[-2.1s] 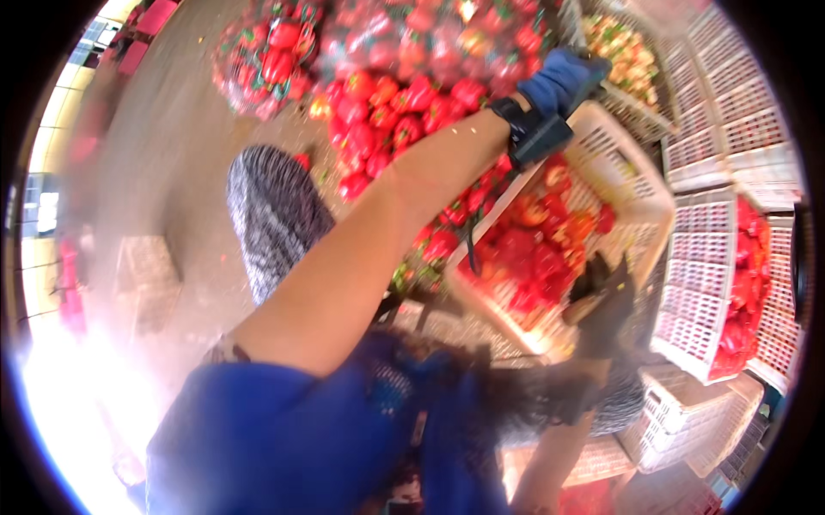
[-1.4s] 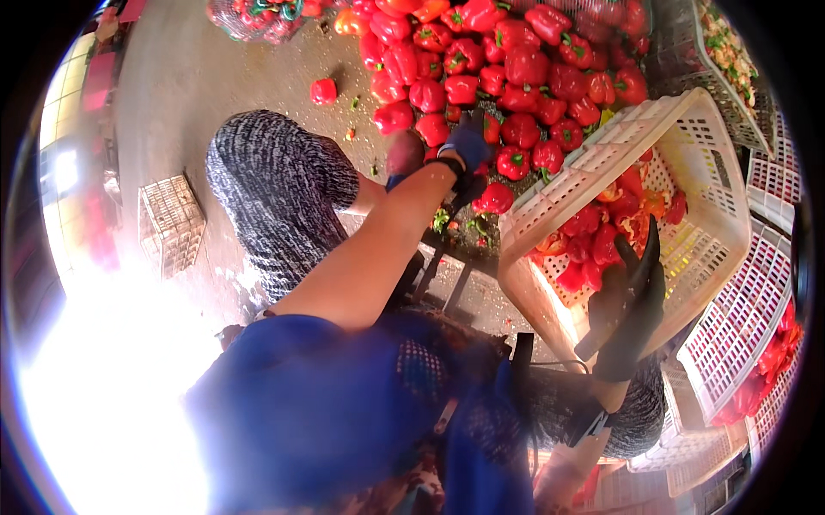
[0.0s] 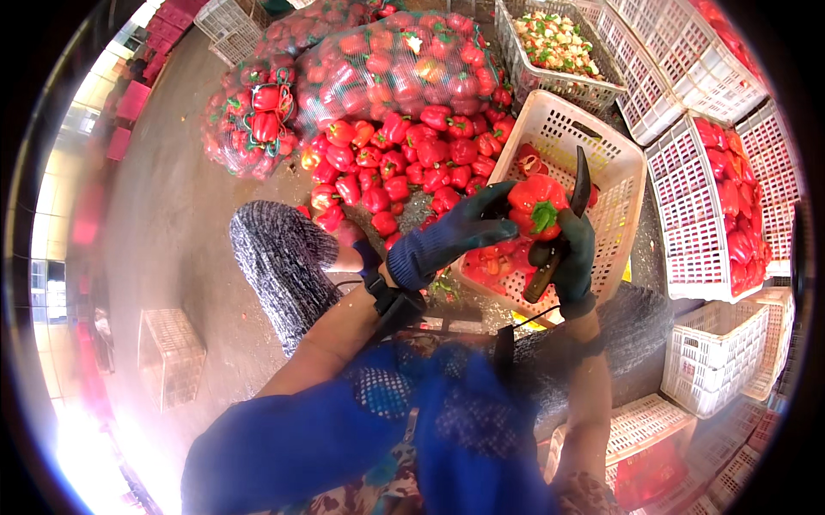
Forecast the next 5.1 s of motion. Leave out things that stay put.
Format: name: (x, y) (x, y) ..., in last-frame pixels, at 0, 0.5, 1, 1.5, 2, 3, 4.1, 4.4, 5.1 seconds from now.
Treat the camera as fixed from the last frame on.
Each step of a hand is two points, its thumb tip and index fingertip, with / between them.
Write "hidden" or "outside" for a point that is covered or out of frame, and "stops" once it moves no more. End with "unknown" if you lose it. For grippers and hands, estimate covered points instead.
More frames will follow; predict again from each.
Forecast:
curved knife with wooden handle: (567, 225) (538, 207) (526, 206) (555, 244) (562, 245) (571, 248) (572, 240) (571, 233) (575, 244)
red bell pepper: (538, 206) (505, 197) (506, 199) (513, 209) (541, 218) (558, 220) (549, 243) (555, 226) hidden
left hand: (515, 231)/(518, 184) (476, 203)/(489, 184) (500, 209)/(498, 180) (491, 200)/(523, 202) (541, 249)/(547, 187) (525, 204)/(543, 207) (542, 246)/(548, 229) (549, 232)/(545, 231) (555, 44)/(554, 46)
right hand: (567, 208)/(541, 201) (532, 222)/(531, 189) (530, 228)/(538, 194) (572, 224)/(544, 200) (566, 223)/(547, 225) (583, 224)/(561, 222) (560, 221)/(550, 232) (548, 229)/(556, 225) (595, 206)/(571, 208)

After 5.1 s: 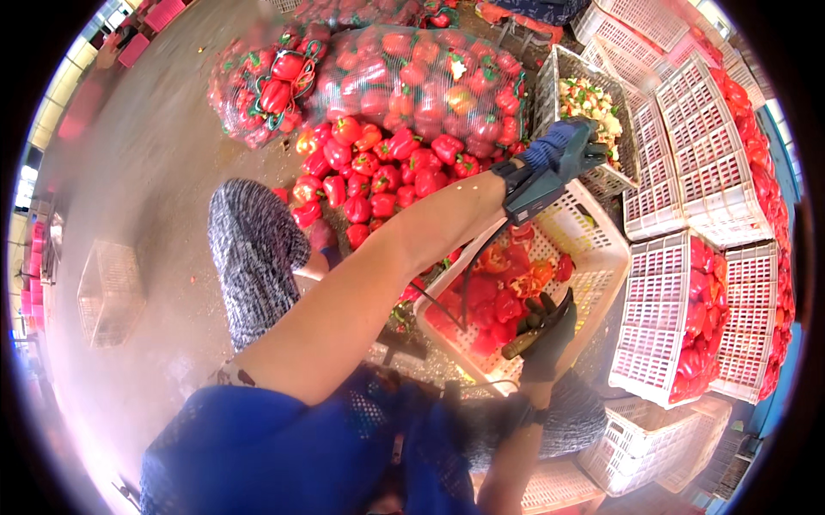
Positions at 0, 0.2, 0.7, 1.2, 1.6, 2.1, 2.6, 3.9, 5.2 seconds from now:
curved knife with wooden handle: (541, 326) (523, 326) (498, 310) (508, 295) (517, 298) (528, 301) (525, 327) (535, 299) (571, 338)
red bell pepper: hidden hidden hidden (437, 202) (490, 233) (522, 264) (515, 274) (507, 295) (562, 309)
left hand: (601, 138)/(599, 138) (517, 169)/(519, 168) (445, 188)/(422, 181) (444, 210)/(431, 183) (486, 232)/(482, 205) (510, 242)/(513, 241) (513, 255)/(515, 248) (509, 301)/(503, 307) (475, 287)/(476, 297)
right hand: (572, 299)/(549, 292) (556, 303)/(538, 285) (519, 284)/(508, 273) (501, 293)/(502, 281) (490, 292)/(524, 254) (516, 302)/(549, 272) (526, 308)/(517, 310) (510, 313)/(518, 302) (574, 315)/(562, 310)

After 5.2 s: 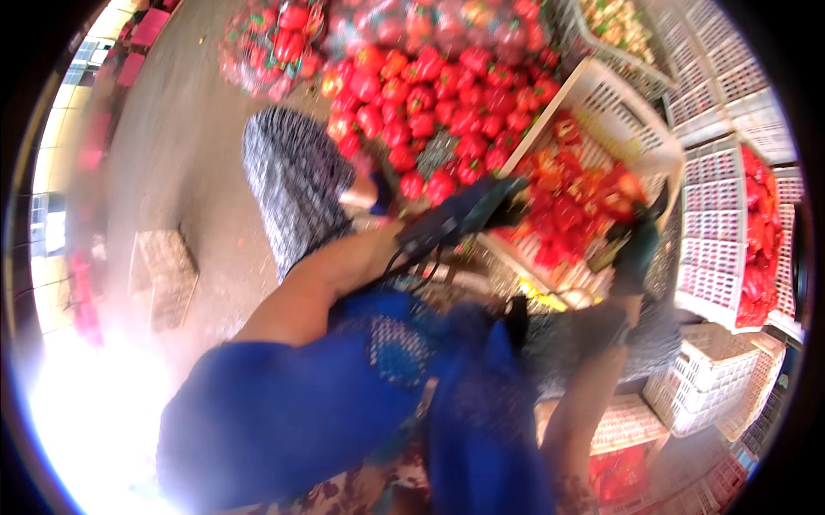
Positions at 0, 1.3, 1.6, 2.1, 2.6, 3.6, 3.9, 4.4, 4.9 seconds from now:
curved knife with wooden handle: (634, 228) (561, 210) (556, 204) (561, 194) (593, 201) (576, 228) (590, 231) (623, 205) (606, 189)
red bell pepper: (396, 133) (396, 133) (390, 136) (521, 110) (573, 171) (557, 162) (575, 171) (600, 167) (565, 164)
left hand: (523, 179)/(527, 191) (409, 145)/(378, 140) (402, 149)/(380, 141) (521, 140)/(528, 100) (568, 185)/(573, 163) (542, 176)/(552, 165) (569, 190)/(587, 158) (573, 187)/(555, 180) (581, 170)/(577, 168)
right hand: (632, 201)/(618, 197) (569, 179)/(561, 165) (565, 169)/(548, 172) (572, 153)/(551, 145) (603, 181)/(578, 186) (585, 199)/(562, 196) (600, 189)/(583, 184) (603, 198)/(607, 193) (589, 190)/(605, 164)

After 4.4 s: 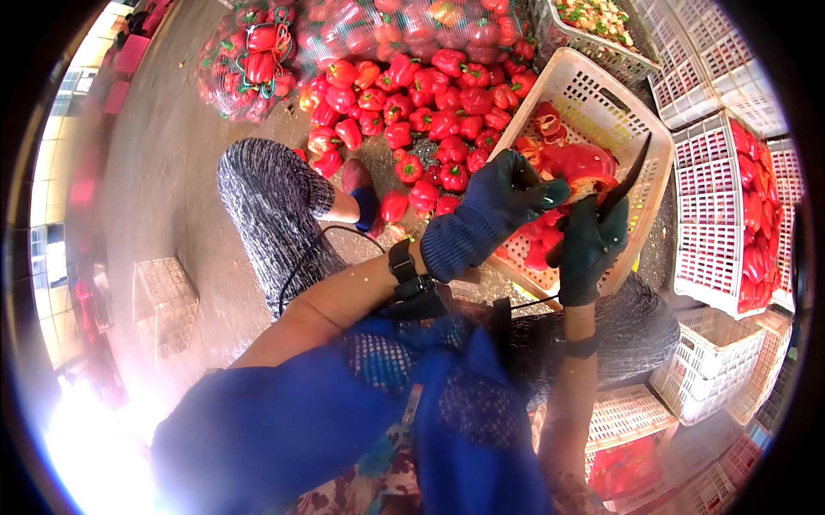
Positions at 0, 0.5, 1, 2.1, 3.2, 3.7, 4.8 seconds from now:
curved knife with wooden handle: (608, 206) (588, 192) (586, 182) (607, 211) (540, 203) (569, 216) (565, 234)
red bell pepper: (577, 171) (546, 170) (543, 169) hidden hidden hidden hidden
red bell pepper: (409, 167) (409, 167) (409, 167) hidden (419, 154) (551, 179) (538, 200)
left hand: (553, 192)/(535, 185) (560, 174)/(558, 170) (550, 187)/(547, 172) (573, 12)/(575, 11) (426, 150)/(425, 154) (550, 204)/(546, 170) (531, 217)/(545, 193)
right hand: (587, 200)/(591, 194) (570, 194)/(586, 165) (566, 190)/(576, 166) (645, 178)/(630, 159) (547, 167)/(533, 168) (582, 178)/(554, 180) (577, 208)/(555, 211)

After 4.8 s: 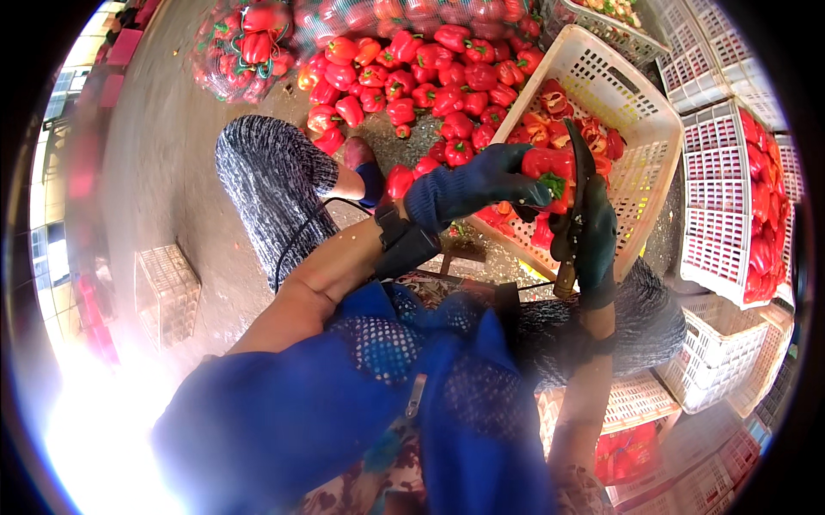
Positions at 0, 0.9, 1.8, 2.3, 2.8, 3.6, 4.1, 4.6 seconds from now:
curved knife with wooden handle: (576, 212) (613, 202) (595, 185) (597, 222) (619, 212) (589, 194) (575, 182) (549, 136)
red bell pepper: (549, 176) (576, 176) (545, 182) (562, 180) hidden hidden hidden hidden
red bell pepper: (400, 182) (400, 182) (400, 182) (400, 182) (400, 182) (400, 182) (410, 161) (513, 119)
left hand: (543, 194)/(556, 169) (555, 188)/(561, 139) (553, 182)/(557, 178) (558, 199)/(566, 155) (605, 51)/(607, 59) (402, 197)/(384, 186) (420, 157)/(417, 159) (513, 103)/(529, 110)
right hand: (590, 186)/(565, 189) (634, 172)/(601, 140) (560, 198)/(578, 159) (599, 188)/(586, 178) (653, 176)/(634, 156) (603, 150)/(584, 137) (581, 138)/(566, 130) (528, 159)/(535, 126)

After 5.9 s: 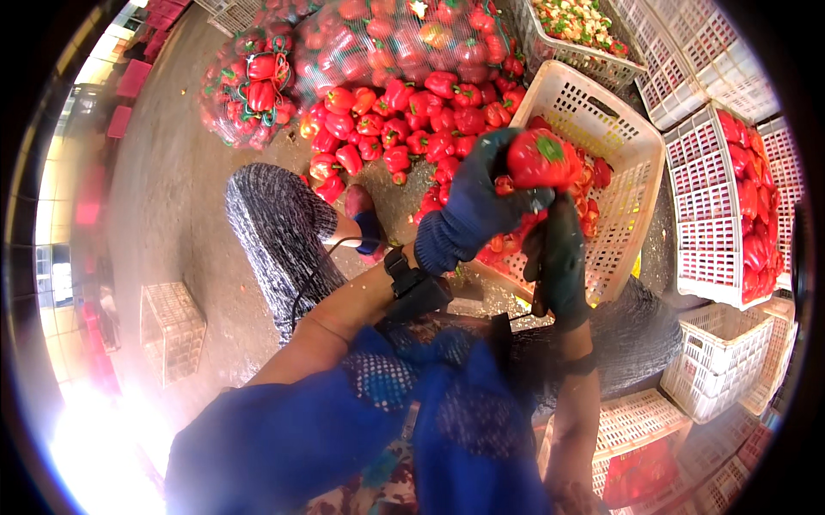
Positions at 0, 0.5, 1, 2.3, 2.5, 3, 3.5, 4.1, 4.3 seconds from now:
curved knife with wooden handle: (552, 245) (583, 241) (592, 213) (600, 243) (604, 246) (596, 245) (575, 217) (539, 225) (544, 209)
red bell pepper: (541, 160) (564, 195) (551, 213) (571, 216) hidden hidden hidden hidden hidden
red bell pepper: (430, 208) (430, 208) (430, 208) (430, 208) (431, 209) (434, 210) (436, 212) (435, 145) (490, 135)
left hand: (544, 197)/(522, 131) (555, 223)/(550, 170) (544, 226)/(539, 213) (511, 206)/(523, 209) (493, 182)/(499, 180) (499, 88)/(504, 91) (441, 230)/(425, 210) (453, 175)/(439, 155) (486, 162)/(483, 118)
right hand: (564, 215)/(555, 186) (586, 213)/(569, 207) (564, 227)/(582, 205) (588, 231)/(582, 223) (613, 208)/(599, 207) (622, 208)/(597, 191) (581, 176)/(569, 168) (539, 179)/(523, 190) (550, 162)/(528, 165)

